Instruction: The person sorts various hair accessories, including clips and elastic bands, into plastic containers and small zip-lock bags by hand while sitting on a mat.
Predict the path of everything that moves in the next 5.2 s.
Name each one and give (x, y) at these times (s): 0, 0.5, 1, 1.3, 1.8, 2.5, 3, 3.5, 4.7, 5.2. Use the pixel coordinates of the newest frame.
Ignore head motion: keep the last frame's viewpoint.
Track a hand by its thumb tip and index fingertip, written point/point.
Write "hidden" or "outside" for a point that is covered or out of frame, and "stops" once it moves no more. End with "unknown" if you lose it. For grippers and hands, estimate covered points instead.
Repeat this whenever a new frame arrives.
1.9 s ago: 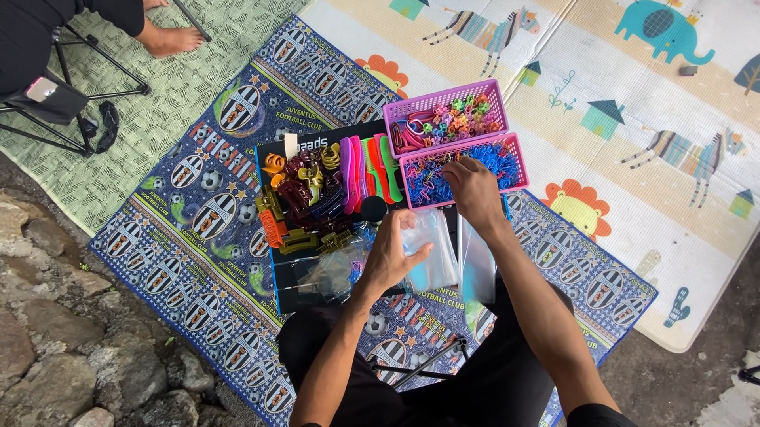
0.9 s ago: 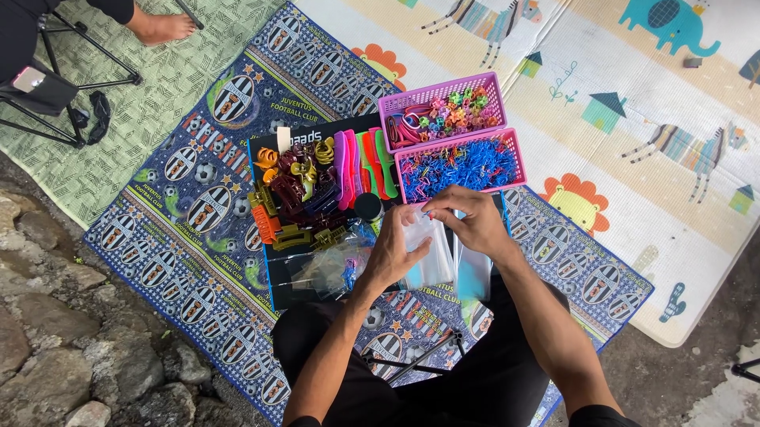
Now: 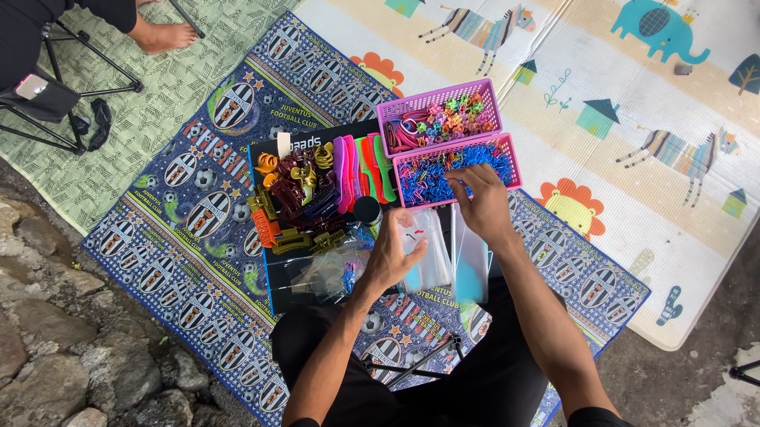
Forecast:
right hand: (449, 181)/(442, 178) (422, 188)/(424, 181) (428, 186)/(424, 186) (422, 217)/(418, 216) (421, 225)/(414, 222) (457, 238)/(461, 238) (450, 229)/(453, 233) (430, 230)/(424, 232) (420, 176)/(419, 178) (415, 214)/(414, 212)

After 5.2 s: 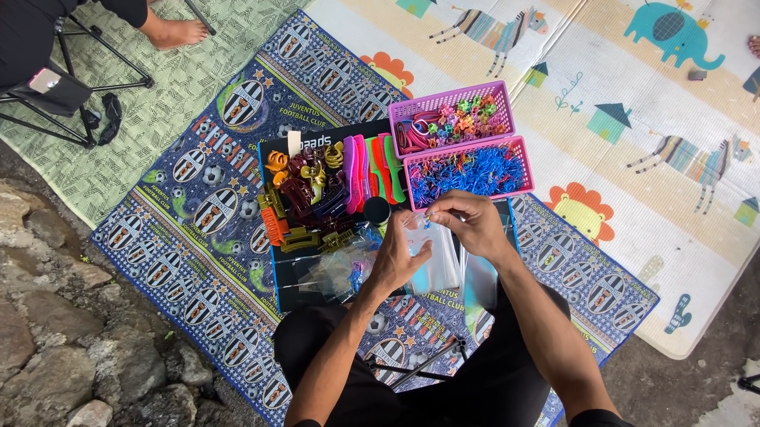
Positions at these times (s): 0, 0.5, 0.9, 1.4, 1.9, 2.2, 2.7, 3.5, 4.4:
right hand: (427, 216)/(426, 214) (419, 228)/(412, 224) (422, 236)/(419, 230) (440, 210)/(433, 211) (444, 179)/(439, 173) (433, 177)/(436, 162) (433, 169)/(431, 171) (424, 220)/(423, 217) (423, 227)/(420, 223)

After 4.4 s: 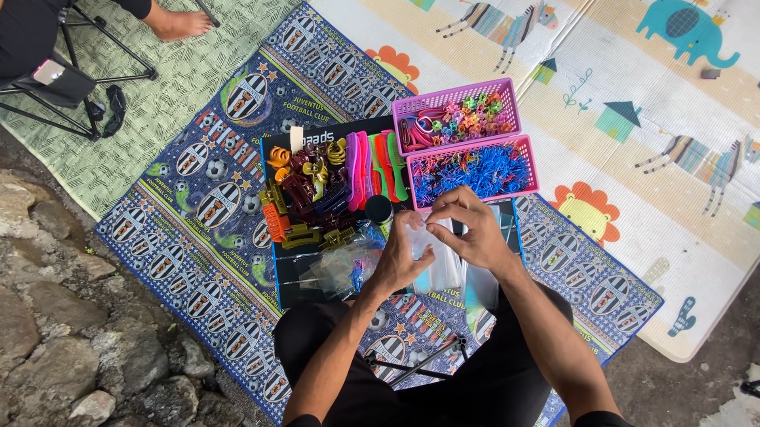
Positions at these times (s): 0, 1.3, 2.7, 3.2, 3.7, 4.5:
small clear plastic bag: (425, 240) (419, 204) (429, 182) (435, 203) (425, 215) (423, 185)
left hand: (429, 249)/(420, 222) (410, 222)/(409, 220) (418, 220)/(409, 218) (415, 219)/(413, 217) stops

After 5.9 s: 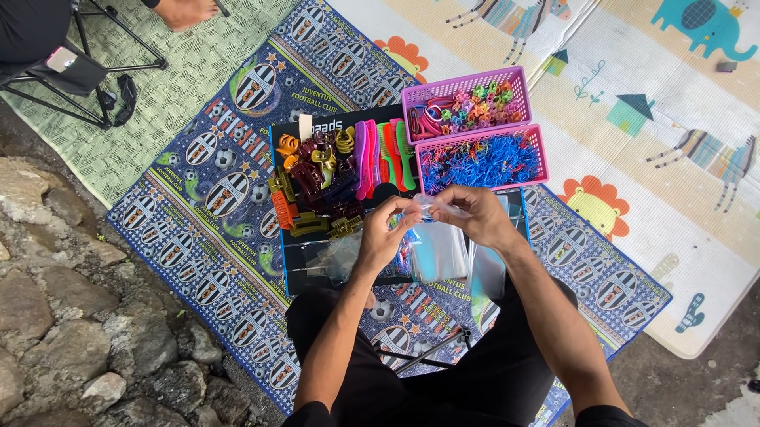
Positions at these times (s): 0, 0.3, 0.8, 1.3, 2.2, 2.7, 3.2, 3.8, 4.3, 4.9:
small clear plastic bag: (427, 210) (426, 213) (423, 218) (386, 210) (351, 249) (361, 248) (387, 252) (354, 259) stops
left hand: (421, 214)/(419, 213) (417, 211)/(417, 210) (423, 218)/(421, 212) (381, 211)/(380, 209) (311, 198)/(319, 202) (377, 264)/(367, 263) (388, 249)/(376, 255) (422, 248)/(412, 252) (437, 237)/(434, 227) (407, 212)/(411, 212)
right hand: (429, 216)/(428, 208) (429, 214)/(430, 214) (424, 220)/(421, 214) (414, 216)/(415, 210) (377, 256)/(378, 234) (391, 249)/(388, 239) (452, 227)/(476, 221) (461, 221)/(469, 223) (472, 232)/(464, 233) (458, 240)/(456, 238)

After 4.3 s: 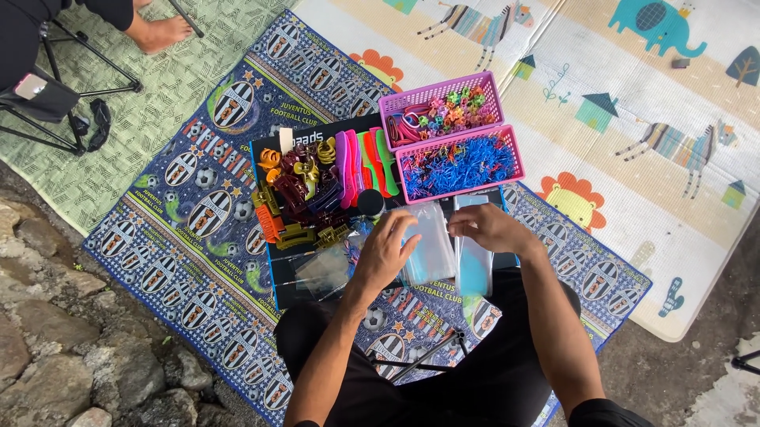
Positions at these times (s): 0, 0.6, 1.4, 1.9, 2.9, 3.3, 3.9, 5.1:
left hand: (418, 236)/(415, 226) (387, 212)/(391, 213) (421, 229)/(410, 209) (418, 222)/(413, 227) (413, 225)/(422, 212) (409, 226)/(416, 225) (397, 221)/(400, 228) (419, 253)/(411, 206)
right hand: (451, 228)/(444, 230) (438, 236)/(436, 234) (427, 235)/(432, 232) (418, 229)/(423, 227) (425, 221)/(426, 206) (429, 217)/(421, 219) (416, 241)/(413, 235) (419, 244)/(418, 243)

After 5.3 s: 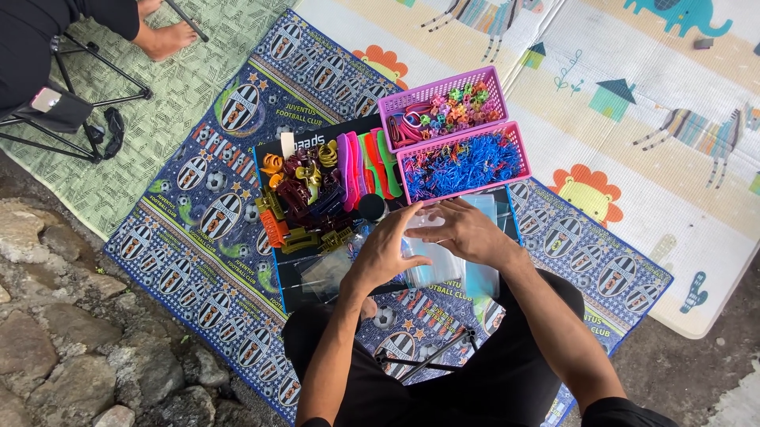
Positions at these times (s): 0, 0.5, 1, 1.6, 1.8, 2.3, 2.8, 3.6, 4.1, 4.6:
left hand: (433, 262)/(421, 202) (411, 242)/(416, 219) (420, 251)/(425, 227) (419, 248)/(426, 222) (410, 241)/(416, 218) (422, 246)/(425, 222) (434, 254)/(427, 231) (428, 244)/(412, 223) stops
right hand: (423, 239)/(412, 237) (443, 232)/(420, 236) (414, 258)/(417, 243) (416, 253)/(419, 240) (419, 245)/(427, 233) (414, 264)/(418, 238) (415, 248)/(425, 240) (453, 177)/(450, 174) (414, 172)/(413, 165) (419, 168)/(419, 170)

